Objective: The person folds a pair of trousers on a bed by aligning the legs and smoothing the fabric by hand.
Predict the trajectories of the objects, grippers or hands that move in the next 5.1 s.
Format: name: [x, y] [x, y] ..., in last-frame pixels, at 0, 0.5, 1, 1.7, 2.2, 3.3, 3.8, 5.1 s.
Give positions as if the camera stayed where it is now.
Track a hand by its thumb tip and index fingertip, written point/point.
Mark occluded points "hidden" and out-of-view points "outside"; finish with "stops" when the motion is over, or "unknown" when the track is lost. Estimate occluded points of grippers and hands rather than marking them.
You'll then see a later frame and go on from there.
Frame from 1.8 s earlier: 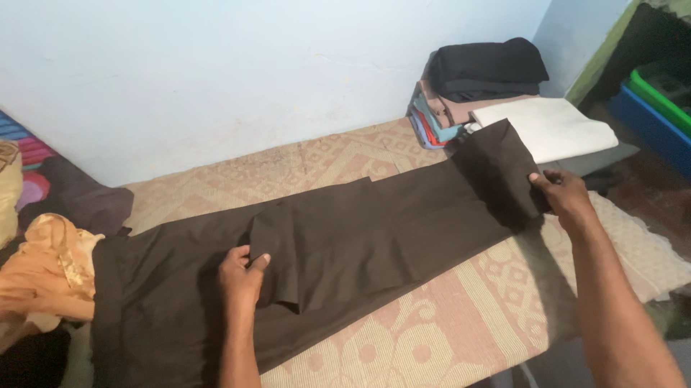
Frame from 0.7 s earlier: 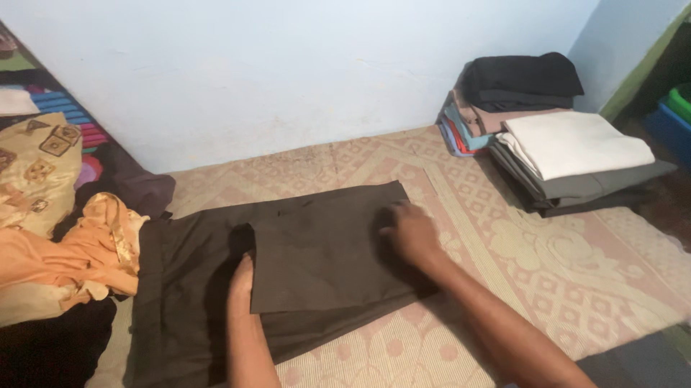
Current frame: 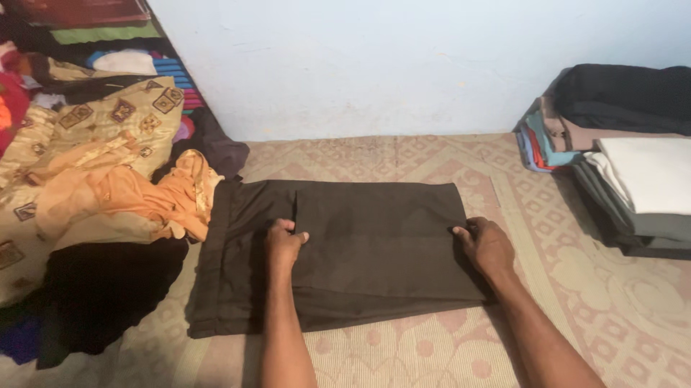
left hand: [306, 236]/[292, 232] [337, 232]/[331, 222] [405, 262]/[400, 247] [398, 262]/[397, 244] [405, 260]/[403, 239] [449, 297]/[453, 274] [433, 286]/[441, 258] [417, 278]/[434, 250]
right hand: [455, 228]/[470, 223] [429, 240]/[427, 230] [412, 252]/[405, 249] [413, 249]/[412, 242] [433, 239]/[433, 228] [474, 206]/[457, 205] [464, 215]/[460, 216] [461, 241]/[460, 220]

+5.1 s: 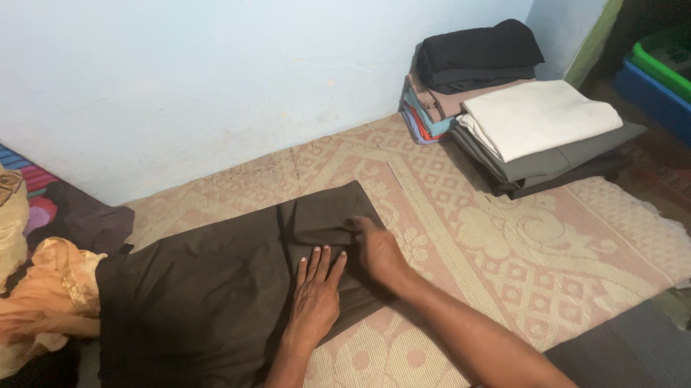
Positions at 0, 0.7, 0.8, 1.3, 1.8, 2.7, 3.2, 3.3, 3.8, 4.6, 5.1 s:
dark brown trousers: [248, 286] [246, 286] [246, 286] [246, 286] [246, 288] [325, 253] [302, 266] [303, 265] [308, 263] [304, 267] [298, 270]
left hand: [331, 288]/[340, 254] [321, 293]/[333, 267] [321, 294]/[334, 266] [331, 291]/[340, 264] [340, 295]/[343, 265] [320, 278]/[299, 258] [273, 284]/[250, 267] [229, 289]/[201, 279] [133, 350]/[99, 345] outside [257, 328]/[252, 308]
right hand: [361, 238]/[356, 217] [365, 243]/[370, 228] [366, 244]/[370, 229] [364, 236]/[368, 228] [355, 237]/[367, 228] [539, 117]/[553, 108] [388, 229]/[396, 220] [382, 230]/[390, 217] [383, 226]/[390, 211] [347, 285]/[338, 238] outside/[269, 357]

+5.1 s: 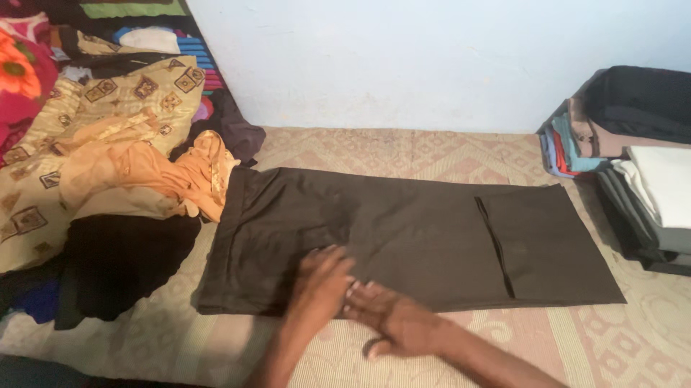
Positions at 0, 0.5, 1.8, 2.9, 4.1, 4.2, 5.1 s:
left hand: [346, 278]/[348, 259] [308, 269]/[284, 244] [251, 169]/[256, 158] [331, 235]/[321, 207] [347, 202]/[341, 178] [342, 191]/[332, 171] [369, 203]/[365, 178]
right hand: [369, 363]/[349, 307] [363, 317]/[356, 309] [368, 320]/[371, 245] [366, 319]/[368, 246] [360, 316]/[362, 260] [368, 323]/[360, 285] [374, 311]/[380, 305]

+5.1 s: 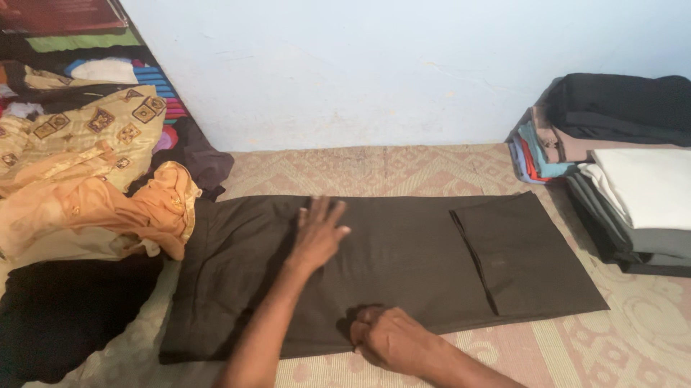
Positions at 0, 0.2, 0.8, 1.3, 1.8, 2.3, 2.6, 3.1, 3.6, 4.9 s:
dark brown trousers: [369, 269] [370, 274] [377, 270] [373, 268] [373, 271] [381, 268] [380, 269] [381, 267] [380, 267] [326, 283]
left hand: [347, 229]/[342, 203] [383, 256]/[383, 228] [355, 238]/[339, 212] [331, 224]/[313, 195] [354, 239]/[342, 212] [326, 228]/[305, 206] [288, 220]/[264, 201] [242, 254]/[217, 237] [196, 264]/[182, 270] [200, 259]/[201, 233]
right hand: [357, 348]/[363, 340] [360, 344]/[371, 341] [377, 292]/[389, 242] [338, 379]/[324, 319] [352, 351]/[354, 345] [382, 286]/[400, 239] [381, 285]/[399, 238] [381, 285]/[399, 238] [383, 283]/[398, 237] [402, 277]/[409, 258]

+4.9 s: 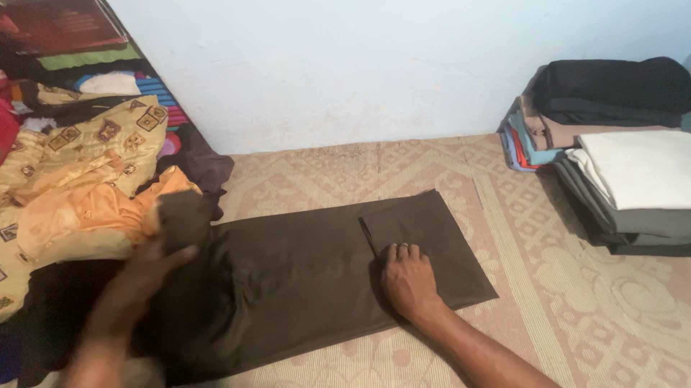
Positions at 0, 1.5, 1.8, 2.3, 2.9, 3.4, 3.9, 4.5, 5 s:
dark brown trousers: [313, 275] [376, 254] [382, 254] [382, 259] [395, 252] [392, 254] [365, 257] stops
left hand: [191, 256]/[194, 233] [258, 243]/[241, 241] [265, 243]/[243, 243] [268, 244]/[246, 244] [285, 239]/[276, 236] [291, 238]/[281, 236] [255, 244]/[245, 248] [265, 231]/[260, 234] [264, 224]/[260, 234]
right hand: [388, 266]/[394, 248] [350, 273]/[357, 243] [349, 278]/[352, 238] [343, 267]/[343, 244] [452, 236]/[444, 215] [451, 241]/[444, 224] [413, 247]/[407, 223] [381, 272]/[382, 250] [269, 339]/[256, 314]

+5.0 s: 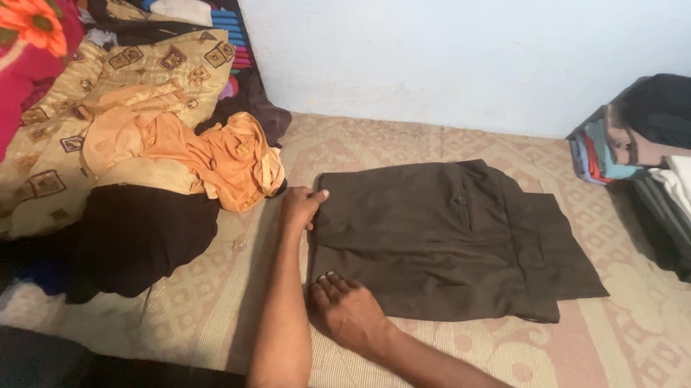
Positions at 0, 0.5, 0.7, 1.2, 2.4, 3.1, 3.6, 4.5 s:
dark brown trousers: [437, 242] [441, 251] [441, 250] [441, 249] [427, 248] [425, 249] [424, 248] [431, 245]
left hand: [326, 192]/[317, 201] [328, 177]/[327, 174] [328, 180]/[328, 179] [322, 169]/[321, 172] [416, 217]/[398, 191] [416, 218]/[398, 192] [416, 219]/[398, 193] [529, 298]/[519, 282]
right hand: [331, 312]/[320, 283] [317, 310]/[321, 292] [322, 314]/[320, 292] [322, 319]/[319, 297] [504, 209]/[516, 196] [522, 220]/[537, 227] [513, 234]/[528, 237] [545, 244]/[541, 243]

